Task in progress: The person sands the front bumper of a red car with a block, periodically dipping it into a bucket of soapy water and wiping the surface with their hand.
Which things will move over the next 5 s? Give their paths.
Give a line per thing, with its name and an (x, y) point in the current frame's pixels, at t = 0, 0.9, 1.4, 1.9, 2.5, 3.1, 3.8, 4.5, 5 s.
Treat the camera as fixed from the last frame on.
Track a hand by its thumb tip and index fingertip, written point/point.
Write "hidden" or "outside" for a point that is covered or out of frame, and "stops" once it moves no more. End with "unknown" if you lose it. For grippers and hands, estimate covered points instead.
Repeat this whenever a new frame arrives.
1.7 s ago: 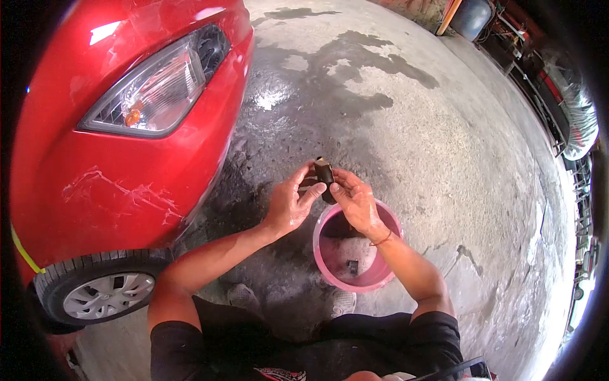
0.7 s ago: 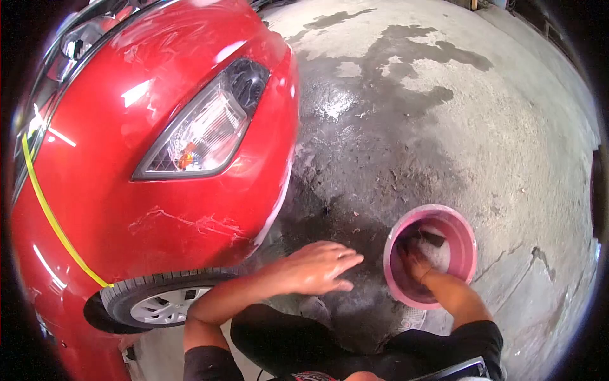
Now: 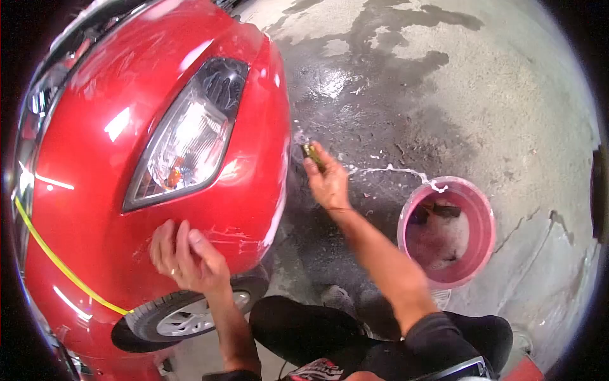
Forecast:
yellow sanding block wrapped in dark sandpaper: (312, 155) (298, 141) (293, 151) (301, 140) (300, 137) (291, 162) (295, 140) (298, 141) (294, 173)
right hand: (310, 162)/(312, 147) (296, 151)/(294, 144) (296, 152)/(296, 143) (295, 148)/(295, 142) (296, 145)/(295, 141) (292, 163)/(293, 153) (296, 147)/(294, 141) (294, 149)/(293, 142) (291, 174)/(292, 173)

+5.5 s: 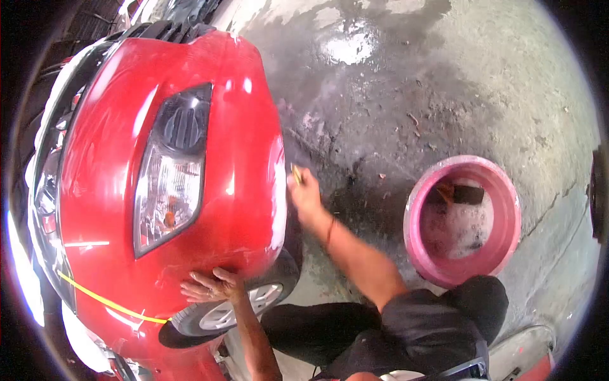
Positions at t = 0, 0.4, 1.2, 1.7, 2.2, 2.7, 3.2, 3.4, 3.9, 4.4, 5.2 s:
yellow sanding block wrapped in dark sandpaper: (297, 175) (294, 170) (278, 196) (285, 176) (291, 188) (283, 207) (287, 195) (285, 184) (287, 166) (281, 197) (294, 206)
right hand: (287, 178)/(287, 173) (287, 178)/(287, 176) (271, 201)/(278, 190) (280, 180)/(284, 177) (281, 195)/(286, 190) (280, 210)/(283, 202) (278, 205)/(283, 200) (279, 188)/(283, 180) (283, 175)/(287, 169) (282, 197)/(285, 187) (289, 201)/(290, 195)

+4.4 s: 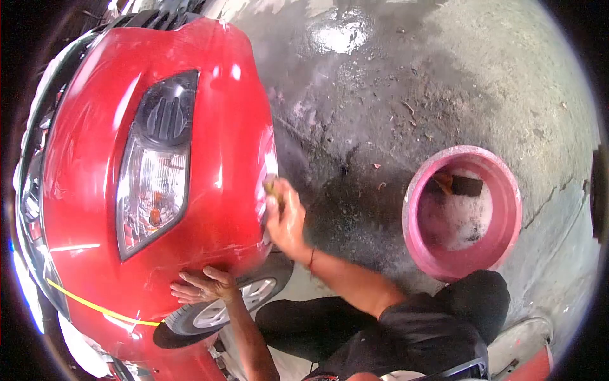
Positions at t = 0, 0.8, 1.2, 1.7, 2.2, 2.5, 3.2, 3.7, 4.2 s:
yellow sanding block wrapped in dark sandpaper: (273, 190) (286, 198) (286, 203) (284, 160) (274, 207) (286, 165) (274, 190) (279, 139) (268, 172)
right hand: (273, 190)/(277, 179) (281, 194)/(282, 187) (283, 198)/(280, 192) (281, 173)/(281, 166) (270, 205)/(277, 188) (280, 174)/(283, 166) (274, 185)/(277, 176) (277, 142)/(277, 135) (265, 177)/(265, 163)

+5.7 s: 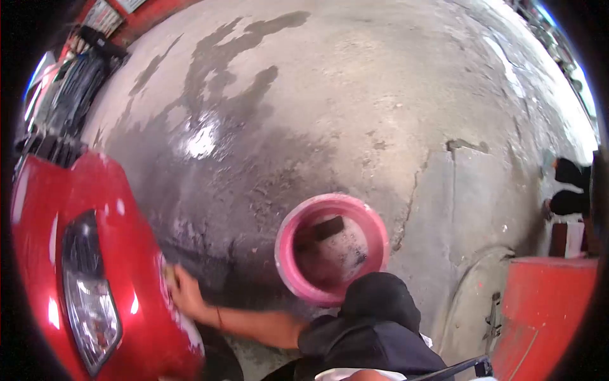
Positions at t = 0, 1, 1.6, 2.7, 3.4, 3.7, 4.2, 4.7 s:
yellow sanding block wrapped in dark sandpaper: (170, 277) (172, 311) (192, 309) (193, 309) (180, 273) (178, 274) (175, 267) (167, 286)
right hand: (170, 277)/(168, 270) (173, 312)/(173, 302) (188, 313)/(190, 305) (189, 312)/(191, 307) (177, 278)/(178, 276) (175, 278)/(178, 277) (172, 271)/(174, 271) (170, 292)/(168, 282)

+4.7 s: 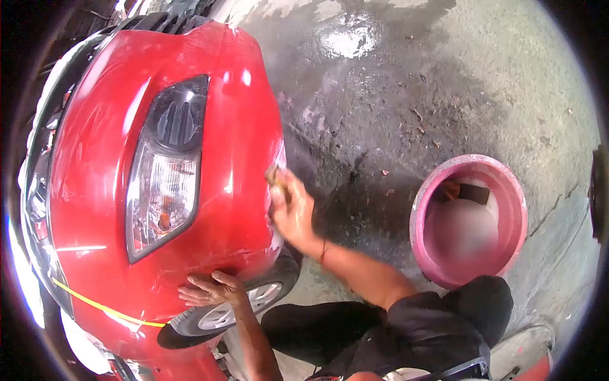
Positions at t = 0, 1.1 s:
yellow sanding block wrapped in dark sandpaper: (277, 180) (278, 148)
right hand: (277, 188)/(279, 175) (278, 152)/(280, 144)

